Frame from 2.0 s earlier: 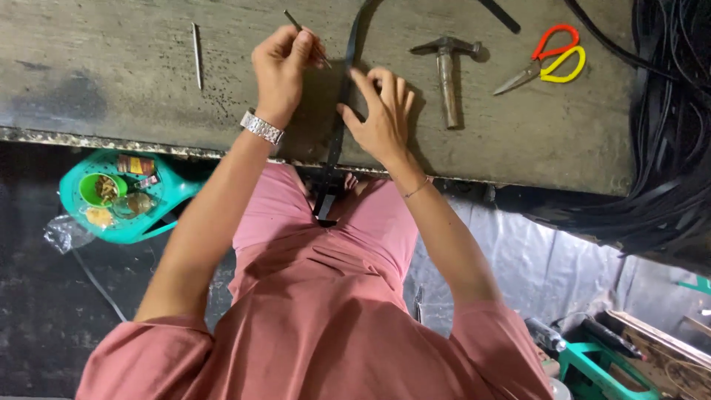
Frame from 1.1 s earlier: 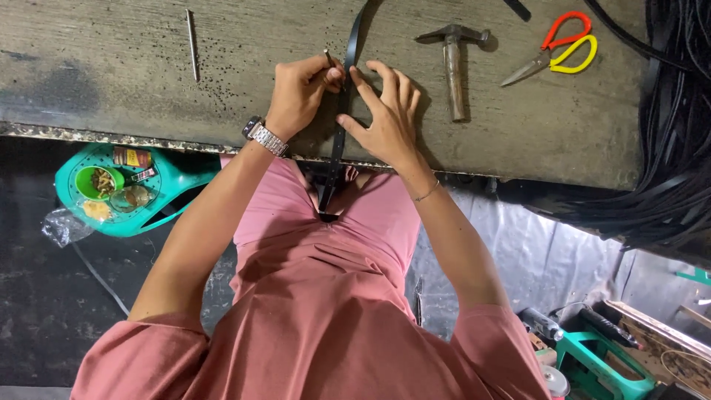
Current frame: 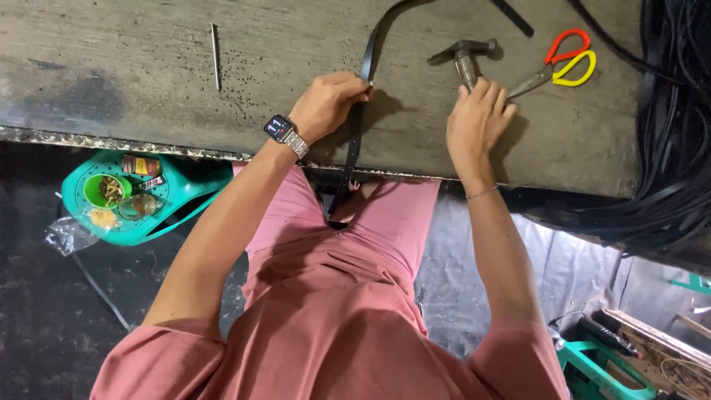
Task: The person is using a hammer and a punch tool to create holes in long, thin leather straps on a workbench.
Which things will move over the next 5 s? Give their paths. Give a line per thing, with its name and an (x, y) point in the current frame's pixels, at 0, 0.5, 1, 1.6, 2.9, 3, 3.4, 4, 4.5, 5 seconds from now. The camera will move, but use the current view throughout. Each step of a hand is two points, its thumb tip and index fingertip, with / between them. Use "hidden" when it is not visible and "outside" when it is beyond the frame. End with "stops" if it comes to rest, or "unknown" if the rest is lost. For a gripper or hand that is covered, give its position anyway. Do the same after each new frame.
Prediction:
hammer with wooden handle: (468, 74) (412, 88) (467, 77) (458, 80) (458, 80) (458, 80) (458, 80) (458, 80) (458, 80) (460, 72)
thin dark metal punch: (368, 89) (368, 90) (371, 94) (362, 98) (352, 66) (352, 64) (353, 64) (354, 64) (359, 68) (367, 74)
long black leather strap: (368, 60) (368, 60) (368, 60) (367, 64) (371, 49) stops
left hand: (363, 90)/(360, 97) (362, 91)/(358, 98) (363, 96)/(363, 100) (365, 93)/(356, 103) (354, 65)/(354, 78) (353, 64)/(354, 78) (353, 64)/(355, 77) (354, 65)/(355, 79) (357, 69)/(355, 81) (367, 79)/(362, 88)
right hand: (462, 88)/(476, 86) (421, 112)/(433, 131) (456, 96)/(464, 111) (357, 110)/(366, 100) (355, 111)/(366, 75) (355, 113)/(367, 83) (356, 112)/(367, 83) (355, 112)/(367, 84) (357, 110)/(369, 70) (458, 90)/(454, 94)

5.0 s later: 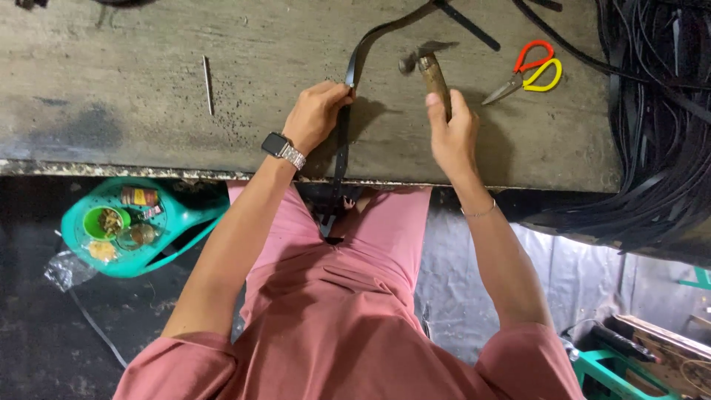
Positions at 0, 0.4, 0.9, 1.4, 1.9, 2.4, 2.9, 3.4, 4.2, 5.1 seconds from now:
hammer with wooden handle: (434, 82) (401, 92) (425, 89) (434, 89) (434, 89) (434, 89) (434, 89) (400, 104) (425, 82) (427, 92)
thin dark metal punch: (350, 91) (352, 91) (350, 92) (349, 94) (321, 75) (336, 96) (344, 103) (350, 106) (350, 103) (265, 76)
long black leather strap: (353, 66) (353, 66) (353, 66) (353, 66) (352, 72) (350, 73) (352, 75) (352, 75) (352, 75) (350, 84)
left hand: (350, 95)/(347, 104) (346, 99)/(345, 103) (346, 98)/(345, 101) (347, 99)/(350, 96) (329, 73)/(327, 88) (338, 100)/(340, 105) (340, 108)/(346, 108) (345, 110)/(348, 108) (349, 112)/(345, 114) (272, 89)/(262, 82)
right hand: (434, 98)/(432, 103) (407, 119)/(418, 131) (417, 109)/(430, 119) (351, 115)/(359, 101) (338, 135)/(346, 98) (337, 139)/(346, 94) (401, 96)/(427, 75) (397, 121)/(410, 127) (387, 116)/(403, 88) (356, 128)/(345, 104)

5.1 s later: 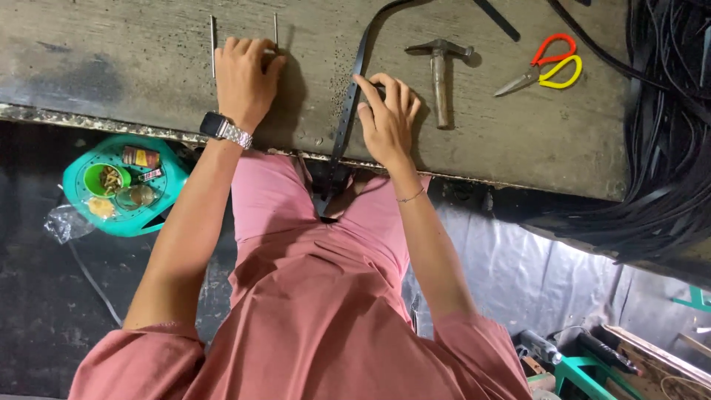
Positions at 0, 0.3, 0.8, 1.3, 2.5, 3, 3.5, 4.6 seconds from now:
left hand: (282, 56)/(272, 47) (318, 83)/(324, 88) (355, 288)/(384, 298) (364, 125)/(375, 111) unknown
right hand: (363, 105)/(355, 79) (372, 97)/(369, 75) (374, 98)/(371, 81) (330, 126)/(344, 106) outside outside unknown

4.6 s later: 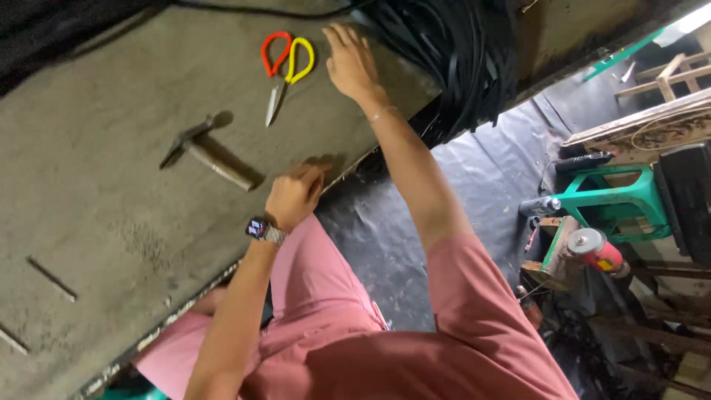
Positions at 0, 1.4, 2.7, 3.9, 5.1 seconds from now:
long black leather strap: hidden (99, 226) (88, 249) (163, 234) (168, 200)
left hand: (318, 179)/(330, 168) outside (96, 281)/(86, 253) (115, 273)/(109, 254) (59, 279)/(50, 269)
right hand: (333, 53)/(324, 30) (205, 223)/(210, 217) (183, 208)/(177, 202) (167, 299)/(180, 278) (176, 215)/(158, 223)

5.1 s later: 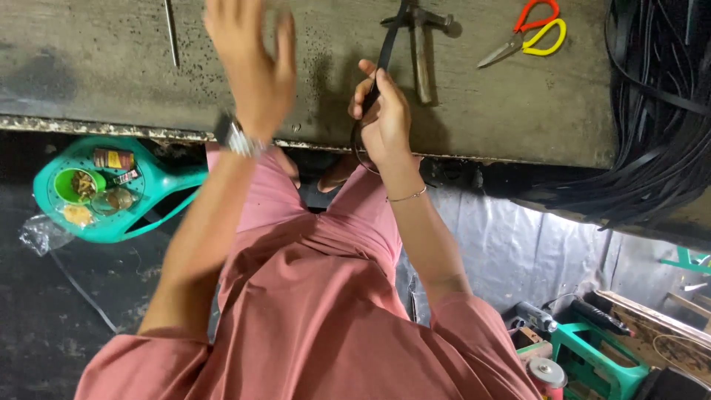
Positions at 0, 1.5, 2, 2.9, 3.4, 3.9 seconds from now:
thin dark metal punch: (238, 25) (238, 25) (238, 25) (238, 25) (240, 15) (308, 111)
long black leather strap: (387, 53) outside outside (320, 28) (329, 34) (327, 35)
left hand: (292, 37)/(297, 22) outside (322, 69)/(326, 57) (242, 49)/(240, 40) (227, 23)/(229, 23) (297, 75)/(296, 62)
right hand: (380, 70)/(359, 63) (323, 21)/(320, 31) outside/(333, 13) (315, 96)/(321, 45) (309, 99)/(325, 40) (313, 110)/(321, 44)

